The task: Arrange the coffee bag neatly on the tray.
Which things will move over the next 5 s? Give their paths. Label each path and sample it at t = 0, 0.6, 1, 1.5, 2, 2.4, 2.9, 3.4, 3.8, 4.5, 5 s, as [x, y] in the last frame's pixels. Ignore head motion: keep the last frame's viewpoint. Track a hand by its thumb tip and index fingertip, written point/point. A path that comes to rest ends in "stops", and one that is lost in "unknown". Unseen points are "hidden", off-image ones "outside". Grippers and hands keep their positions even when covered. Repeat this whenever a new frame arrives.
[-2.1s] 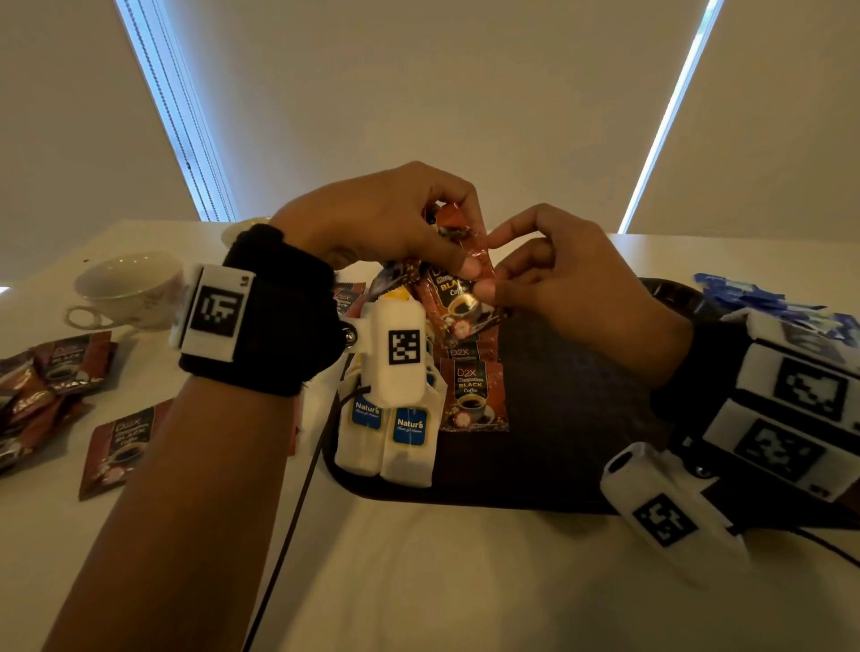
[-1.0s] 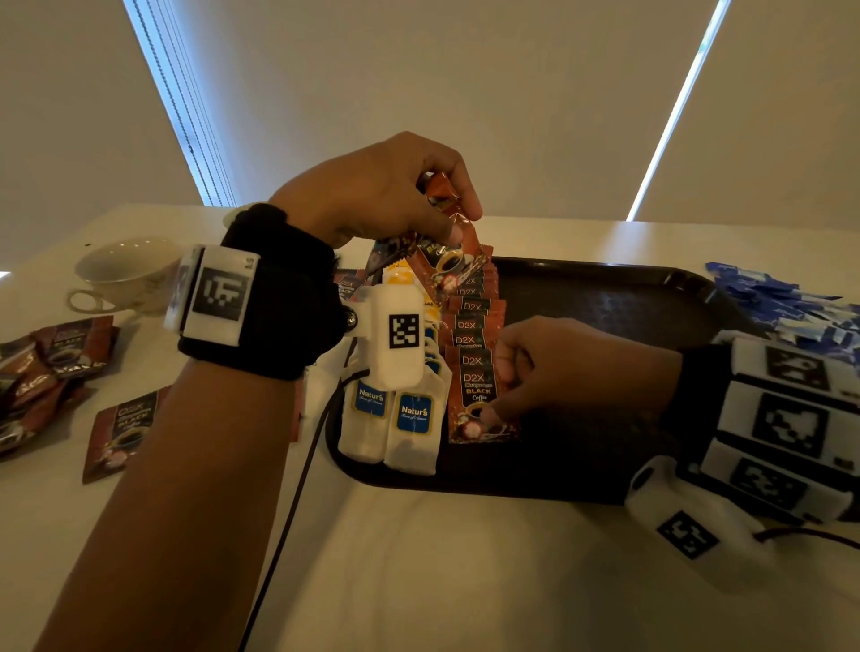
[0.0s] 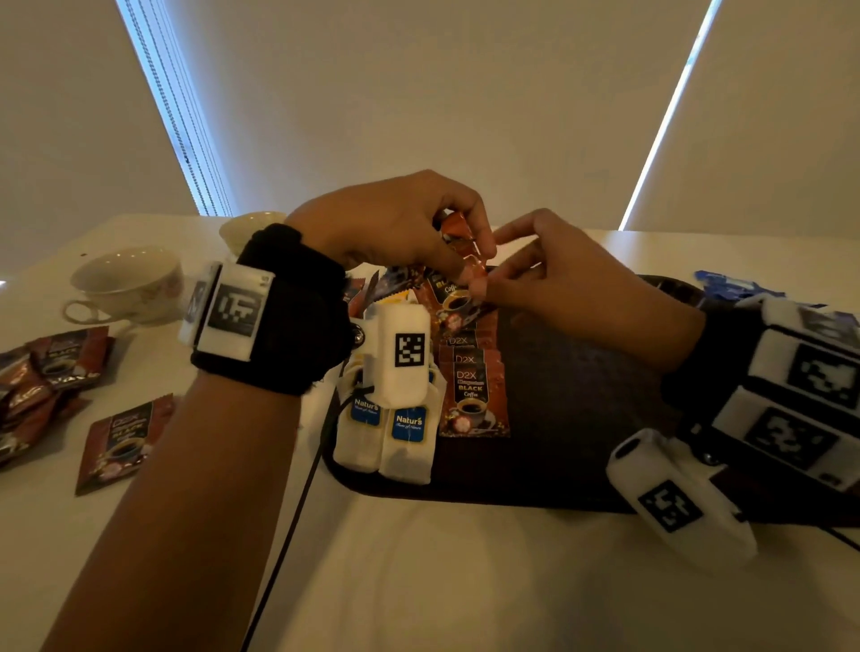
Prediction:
red D2X coffee sachet: [457, 298] [475, 302] [483, 417] [474, 418] [471, 404] stops
red D2X coffee sachet: hidden hidden hidden hidden hidden [464, 275] [484, 296] [509, 377] [485, 434] [473, 422] [473, 420]
red D2X coffee sachet: [454, 229] [449, 224] [444, 215] [447, 216] [431, 256] [498, 224] [498, 227] [456, 217] [461, 226] [460, 234] [472, 290]
left hand: [477, 275]/[494, 249] [470, 268]/[493, 240] [467, 255]/[487, 226] [470, 247]/[486, 226] [497, 216]/[481, 214] [508, 196]/[495, 205] [510, 257]/[497, 235] [476, 207]/[470, 197] [481, 217]/[472, 204] [479, 229]/[471, 218] [480, 285]/[491, 260]
right hand: [461, 282]/[487, 238] [503, 310]/[496, 286] [511, 421]/[500, 406] [473, 423]/[487, 395] [436, 361]/[455, 352] [469, 283]/[469, 288] [488, 276]/[499, 268] [526, 368]/[529, 330] [497, 418]/[499, 379] [475, 409]/[484, 365] [489, 269]/[493, 262]

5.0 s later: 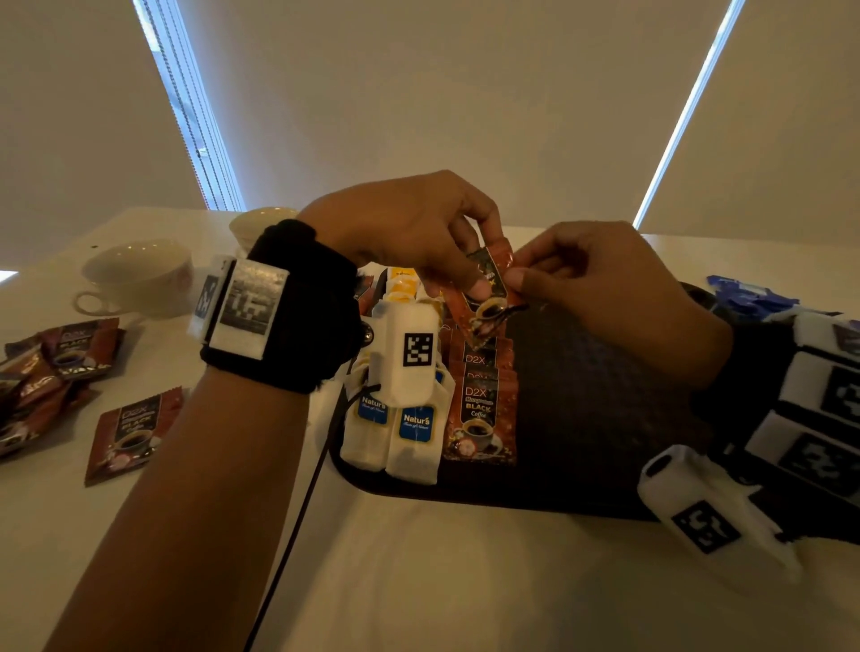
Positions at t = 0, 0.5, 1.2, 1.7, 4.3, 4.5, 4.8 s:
red D2X coffee sachet: [484, 292] [490, 429] [471, 434] [487, 447] stops
red D2X coffee sachet: hidden hidden hidden hidden [202, 315] [203, 292] [217, 268]
red D2X coffee sachet: hidden hidden hidden hidden [133, 346] [136, 325] [150, 306]
left hand: [491, 286]/[503, 261] [507, 242]/[497, 233] [498, 245]/[492, 232] [477, 218]/[470, 203] [216, 317]/[210, 298] [204, 281]/[197, 276] [215, 262]/[200, 253]
right hand: [500, 270]/[505, 264] [516, 424]/[506, 387] [459, 462]/[463, 436] [472, 397]/[492, 373] unknown

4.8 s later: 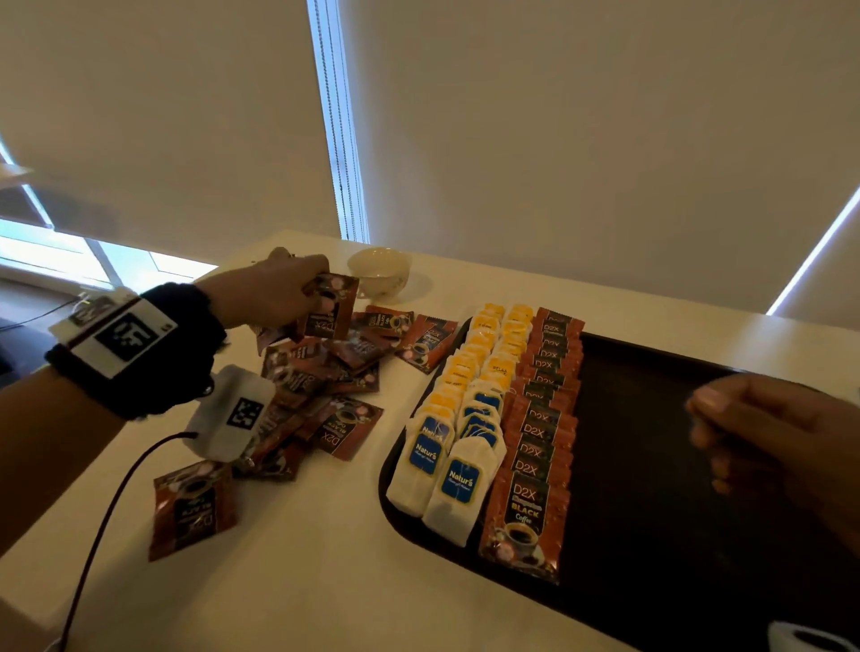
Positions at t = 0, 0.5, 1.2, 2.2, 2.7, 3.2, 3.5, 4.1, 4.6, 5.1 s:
red D2X coffee sachet: [328, 305] [629, 251] [689, 298] [666, 307] [644, 356] [607, 345] stops
red D2X coffee sachet: hidden hidden [563, 295] [591, 318] [551, 271] [538, 255] [544, 268] [586, 299] [616, 305] [619, 366]
red D2X coffee sachet: [275, 329] [558, 291] [518, 302] [565, 331] [517, 279] [500, 272] [503, 281] [539, 295] [530, 294] [515, 273]
left hand: [327, 301]/[318, 292] [637, 248]/[623, 249] [595, 267]/[586, 277] [652, 296]/[663, 283] [585, 240]/[587, 216] [553, 220]/[560, 208] [561, 237]/[566, 224] [602, 278]/[605, 271] [587, 263]/[587, 263] [574, 237]/[575, 232]
right hand: [784, 450]/[683, 432] [604, 265]/[582, 253] [721, 279]/[694, 276] [677, 281]/[686, 251] [661, 350]/[668, 355] [626, 344]/[633, 348] [619, 339]/[638, 342] [609, 294]/[603, 285] [632, 315]/[636, 307] [638, 375]/[645, 374]

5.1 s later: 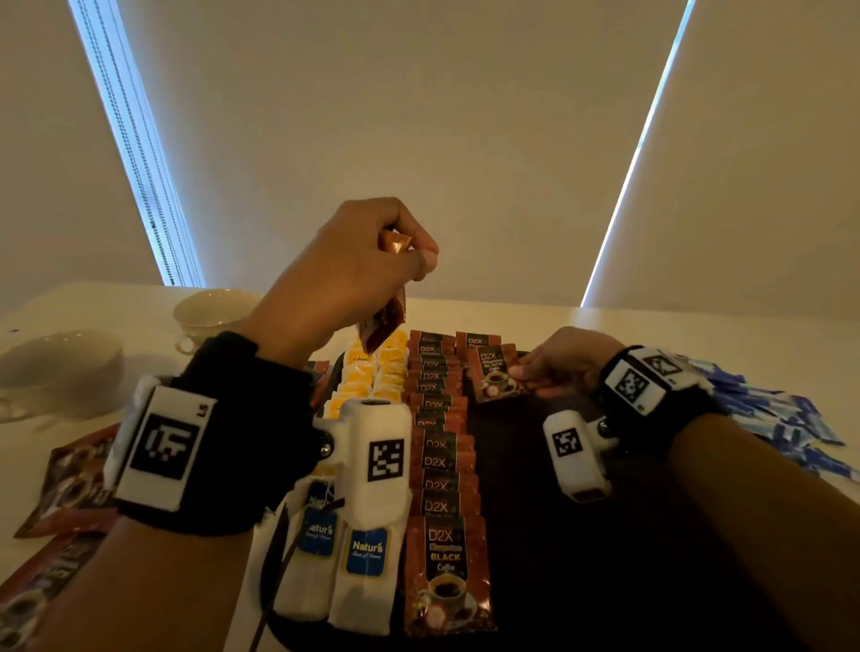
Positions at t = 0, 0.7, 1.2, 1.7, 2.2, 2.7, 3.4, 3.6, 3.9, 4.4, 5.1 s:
red D2X coffee sachet: hidden hidden hidden [452, 305] [475, 326] [463, 301] [482, 310] [485, 299] [517, 300] [508, 402] [486, 388]
red D2X coffee sachet: hidden hidden hidden hidden hidden hidden [437, 295] [441, 276] [446, 266] [438, 262] [433, 261]
red D2X coffee sachet: [387, 296] [390, 298] [426, 291] [408, 276] [423, 283] [410, 274] hidden hidden hidden hidden hidden
left hand: [440, 252]/[440, 247] [444, 246]/[441, 244] [474, 222]/[441, 250] [435, 306]/[434, 285] [465, 301]/[467, 279] [455, 277]/[433, 284] [474, 295]/[470, 304] [476, 280]/[463, 283] [438, 238]/[442, 240] [429, 228]/[433, 230] [426, 229]/[425, 240]
right hand: [513, 378]/[518, 375] [493, 369]/[502, 365] [385, 345]/[402, 314] [466, 302]/[462, 296] [477, 288]/[468, 280] [475, 300]/[484, 282] [490, 277]/[492, 263] [486, 287]/[492, 284] [535, 294]/[528, 283] [519, 391]/[523, 387] [492, 376]/[498, 361]

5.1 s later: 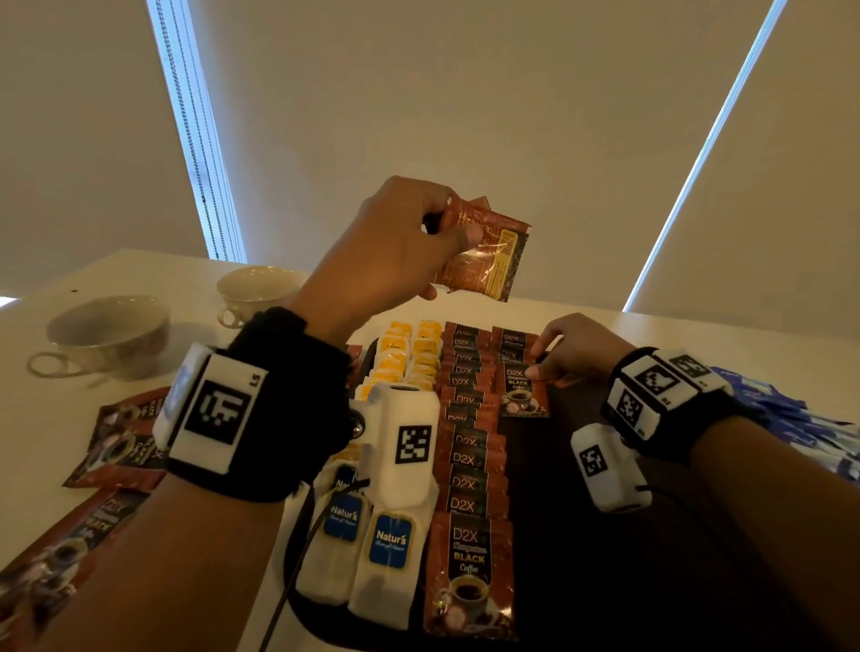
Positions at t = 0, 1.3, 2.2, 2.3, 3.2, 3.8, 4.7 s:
red D2X coffee sachet: [521, 389] [529, 372] stops
red D2X coffee sachet: [481, 251] [482, 281] [494, 272] [499, 277] [530, 400] [523, 395] [520, 380]
red D2X coffee sachet: hidden hidden [458, 273] [458, 278] [482, 258] [489, 266] [533, 333]
left hand: [478, 217]/[474, 228] [492, 249]/[480, 258] [492, 250]/[496, 263] [494, 252]/[501, 262] [473, 218]/[494, 224] [471, 256]/[503, 232] [527, 297]/[522, 303]
right hand: [528, 376]/[536, 361] [538, 287]/[529, 267] [517, 264]/[527, 261] [530, 265]/[535, 237] [559, 398]/[553, 391] [537, 396]/[536, 395] [529, 290]/[526, 290]

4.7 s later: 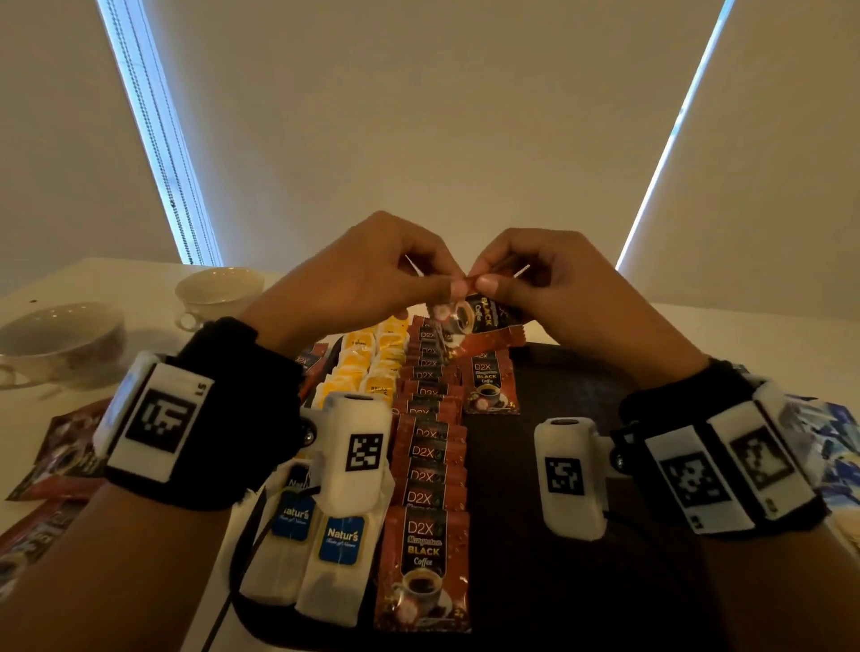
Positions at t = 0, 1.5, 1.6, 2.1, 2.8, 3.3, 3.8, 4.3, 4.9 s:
red D2X coffee sachet: [477, 320] [494, 408] [495, 408] [493, 402] [490, 411] [489, 407] stops
left hand: [470, 283]/[467, 290] [418, 238]/[411, 229] [418, 239]/[411, 231] [427, 251]/[420, 240] [409, 241]/[402, 231] [373, 212]/[368, 205] [322, 179]/[317, 173] [302, 396]/[251, 335] [340, 361]/[286, 351]
right hand: [473, 276]/[469, 276] [514, 415]/[510, 400] [510, 417]/[511, 389] [502, 414]/[498, 382] [493, 407]/[494, 377] [487, 397]/[488, 372] [486, 333]/[488, 318] [768, 226]/[672, 232] [760, 228]/[685, 235]

